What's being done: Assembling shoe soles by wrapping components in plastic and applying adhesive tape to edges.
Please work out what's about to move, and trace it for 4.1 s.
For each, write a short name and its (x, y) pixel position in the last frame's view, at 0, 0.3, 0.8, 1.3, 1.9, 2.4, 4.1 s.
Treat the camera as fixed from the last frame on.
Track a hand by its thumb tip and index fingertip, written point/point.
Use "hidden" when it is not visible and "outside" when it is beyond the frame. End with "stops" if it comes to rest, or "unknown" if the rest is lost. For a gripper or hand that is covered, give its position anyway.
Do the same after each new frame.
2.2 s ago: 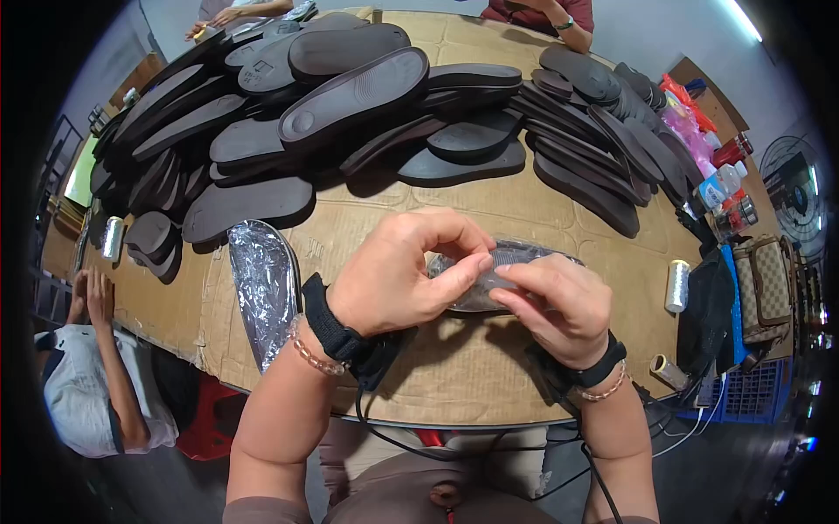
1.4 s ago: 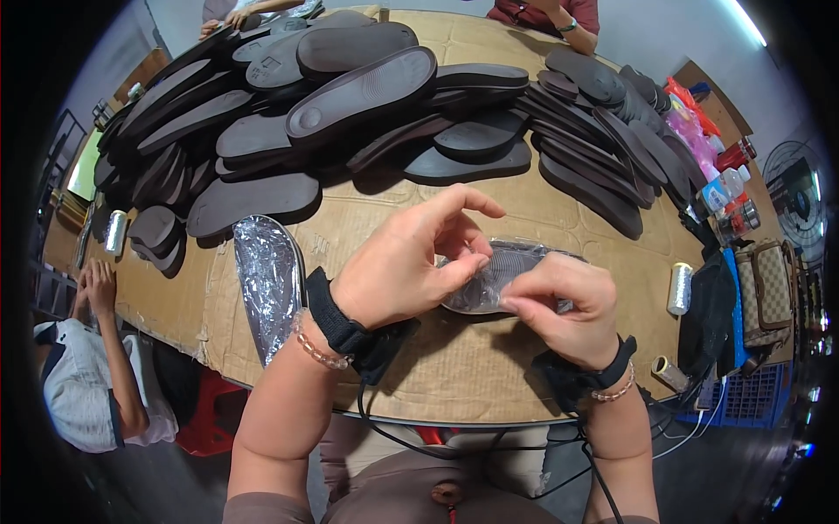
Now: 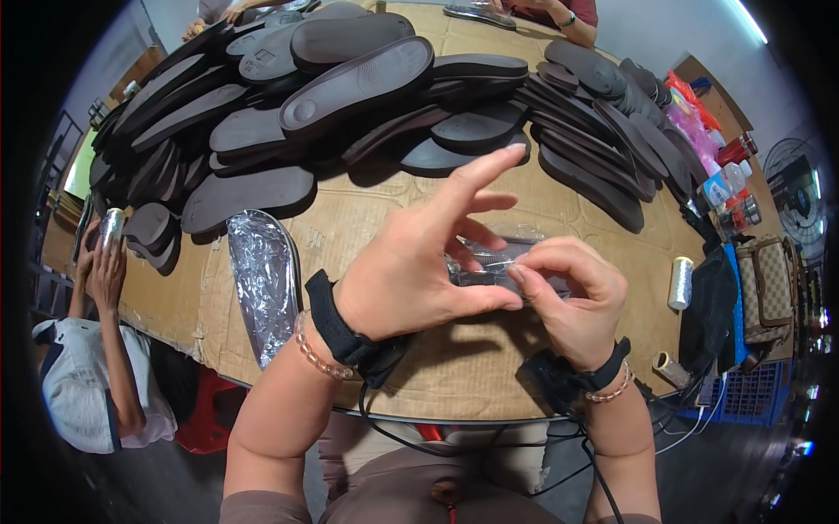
clear plastic film: (496, 267) (513, 279) (493, 276) (489, 258) (498, 265) (509, 276) (497, 271)
left hand: (502, 269)/(512, 146) (484, 274)/(514, 169) (483, 268)/(515, 194) (442, 234)/(466, 210) (432, 249)/(454, 234) (453, 299)/(458, 266) (440, 283)/(441, 266)
right hand: (512, 273)/(523, 257) (490, 316)/(508, 259) (489, 292)/(496, 287) (538, 258)/(546, 268) (545, 283)/(548, 280) (568, 260)/(567, 271) (527, 332)/(553, 304)

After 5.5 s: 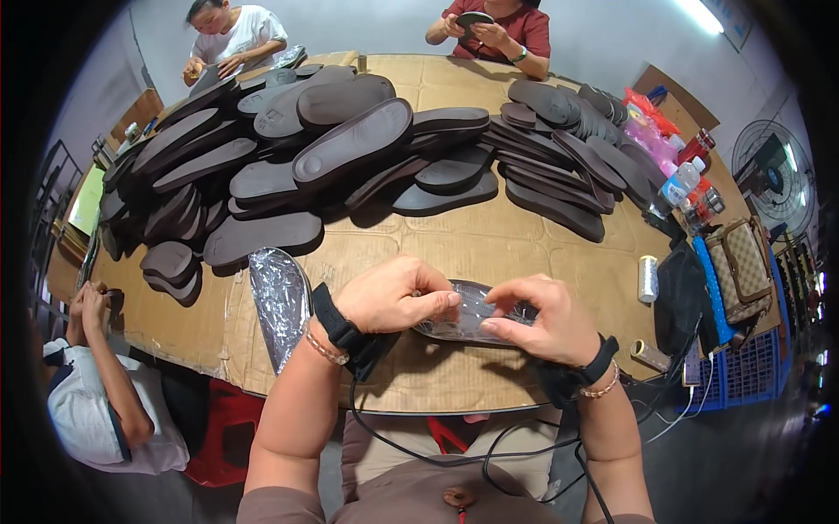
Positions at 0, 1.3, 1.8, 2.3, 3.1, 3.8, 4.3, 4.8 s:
clear plastic film: (472, 309) (469, 314) (471, 316) (483, 308) (480, 308) (503, 319) (499, 341) (501, 331)
dark brown shoe sole: (475, 314) (475, 314) (475, 314) (475, 314) (475, 314) (475, 314) (492, 322) (503, 316)
left hand: (456, 300)/(451, 314) (460, 325)/(450, 323) (460, 335)/(447, 330) (470, 302)/(461, 319) (437, 298)/(431, 283) (478, 350)/(476, 330) (479, 359)/(501, 314) (479, 360)/(502, 303)
right hand: (486, 322)/(496, 305) (481, 310)/(478, 313) (478, 310)/(477, 304) (498, 278)/(492, 285) (528, 336)/(528, 329) (534, 327)/(532, 327) (527, 330)/(518, 326) (530, 320)/(528, 326)

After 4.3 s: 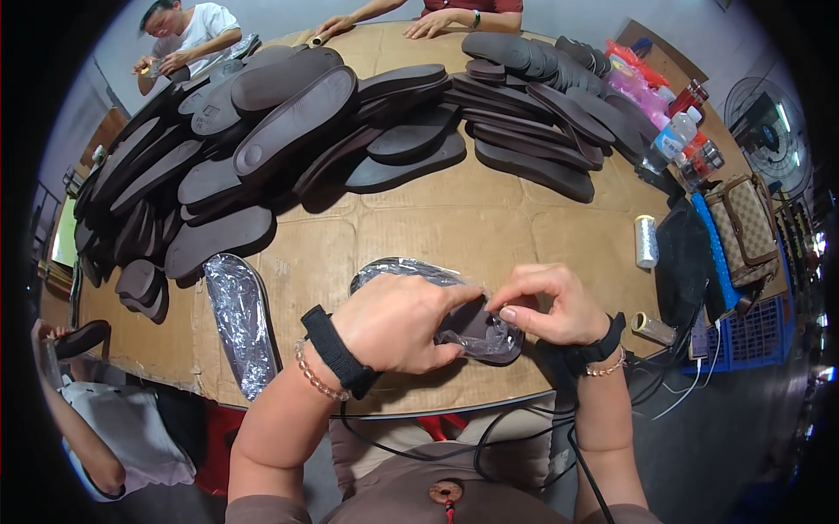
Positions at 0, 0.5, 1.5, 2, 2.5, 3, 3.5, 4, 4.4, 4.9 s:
clear plastic film: (475, 327) (475, 316) (480, 289) (470, 306) (474, 291) (468, 278) (454, 270) (446, 264) (450, 272) (445, 271)
dark brown shoe sole: (454, 314) (458, 310) (460, 304) (452, 307) (456, 302) (443, 274) stops
left hand: (452, 349)/(475, 296) (452, 350)/(474, 283) (452, 342)/(476, 275) (455, 344)/(474, 281) (452, 344)/(468, 281) (432, 304)/(410, 288) (390, 247)/(388, 233) (368, 232)/(365, 229) (383, 254)/(375, 242) (373, 252)/(374, 246)
right hand: (505, 313)/(494, 308) (508, 301)/(507, 307) (524, 262)/(517, 259) (507, 292)/(501, 282) (514, 276)/(519, 281) (537, 249)/(539, 258) (527, 243)/(534, 260) (520, 245)/(529, 260) (521, 245)/(530, 256) (531, 235)/(530, 243)

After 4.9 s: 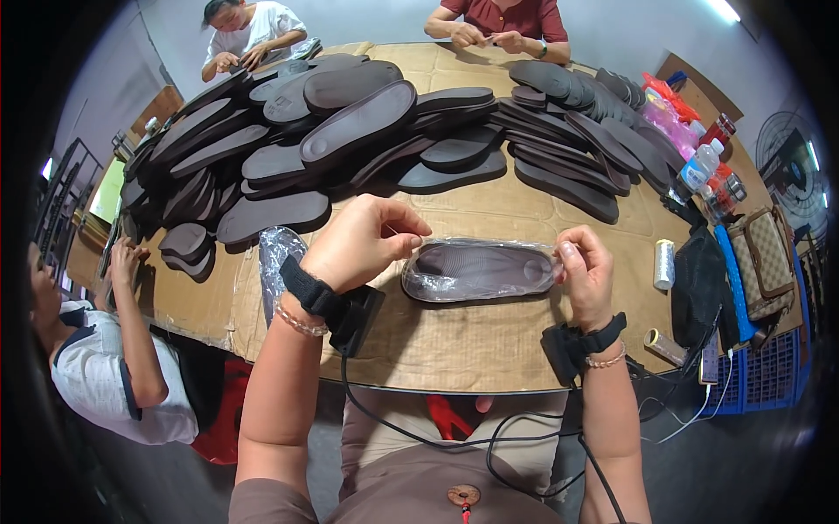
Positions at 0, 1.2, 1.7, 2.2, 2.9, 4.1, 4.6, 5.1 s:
clear plastic film: (480, 266) (476, 255) (478, 259) (478, 253) (483, 253) (483, 249) (494, 245) (481, 248)
left hand: (419, 241)/(420, 237) (421, 207)/(419, 190) (495, 338)/(498, 313) (435, 265)/(437, 233) (435, 255)/(422, 223) (438, 225)/(431, 220) (439, 218)/(432, 217) (435, 213)/(432, 199)
right hand: (558, 242)/(557, 250) (533, 234)/(540, 239) (531, 246)/(546, 239) (532, 241)/(542, 246) (526, 244)/(553, 252) (523, 246)/(544, 217) (429, 293)/(435, 258) (565, 240)/(541, 225)

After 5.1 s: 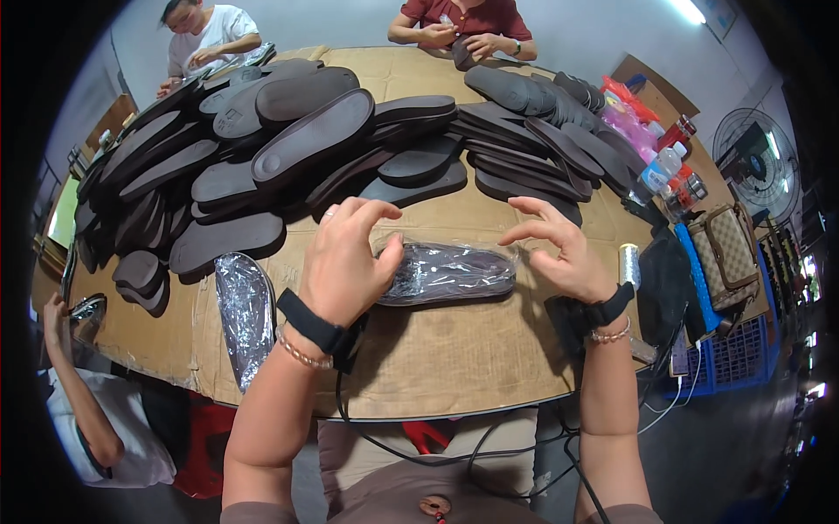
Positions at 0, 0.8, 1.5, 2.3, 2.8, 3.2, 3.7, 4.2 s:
clear plastic film: (448, 269) (473, 258) (477, 259) (474, 263) (434, 259) (429, 259) (413, 285) (439, 306)
dark brown shoe sole: (443, 275) (442, 270) (444, 272) (441, 273) (432, 271) (429, 271) (416, 297) (428, 312)
left hand: (399, 234)/(395, 218) (464, 276)/(479, 252) (465, 277)/(467, 254) (466, 280)/(469, 247) (477, 305)/(492, 276) (462, 316)/(485, 280) (443, 333)/(465, 300) (424, 279)/(421, 267)
right hand: (533, 255)/(509, 241) (522, 267)/(520, 258) (530, 257)/(523, 245) (506, 266)/(515, 262) (504, 264)/(515, 262) (499, 262)/(503, 259) (479, 291)/(485, 285) (480, 295)/(498, 288)

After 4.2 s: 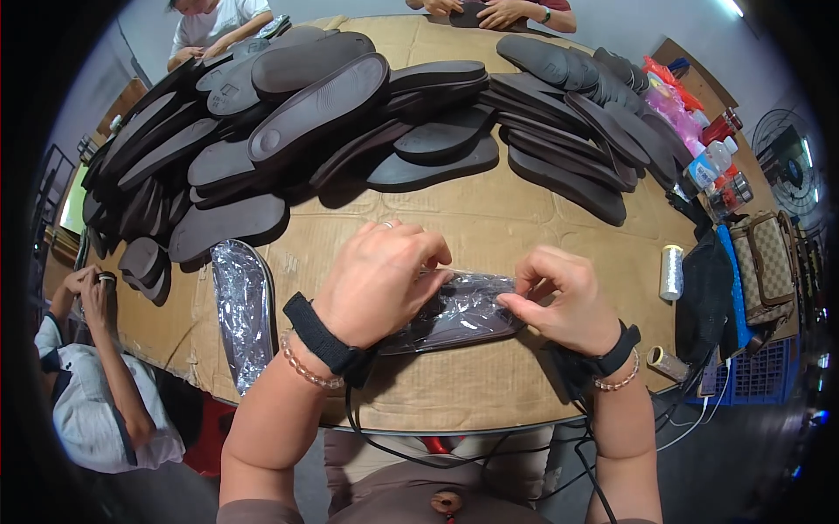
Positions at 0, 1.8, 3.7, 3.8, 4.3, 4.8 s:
clear plastic film: (456, 308) (428, 273) (435, 288) (436, 284) (427, 284) (437, 297)
dark brown shoe sole: (443, 316) (419, 303) (432, 305) (433, 306) (431, 300) (436, 312)
left hand: (441, 276)/(438, 261) (490, 329)/(510, 298) (485, 342)/(498, 320) (482, 341)/(498, 321) (487, 343)/(502, 317) (387, 267)/(377, 248)
right hand: (506, 297)/(526, 290) (522, 268)/(527, 271) (517, 274)/(521, 262) (520, 270)/(522, 259) (523, 255)/(525, 248) (537, 259)/(536, 223)

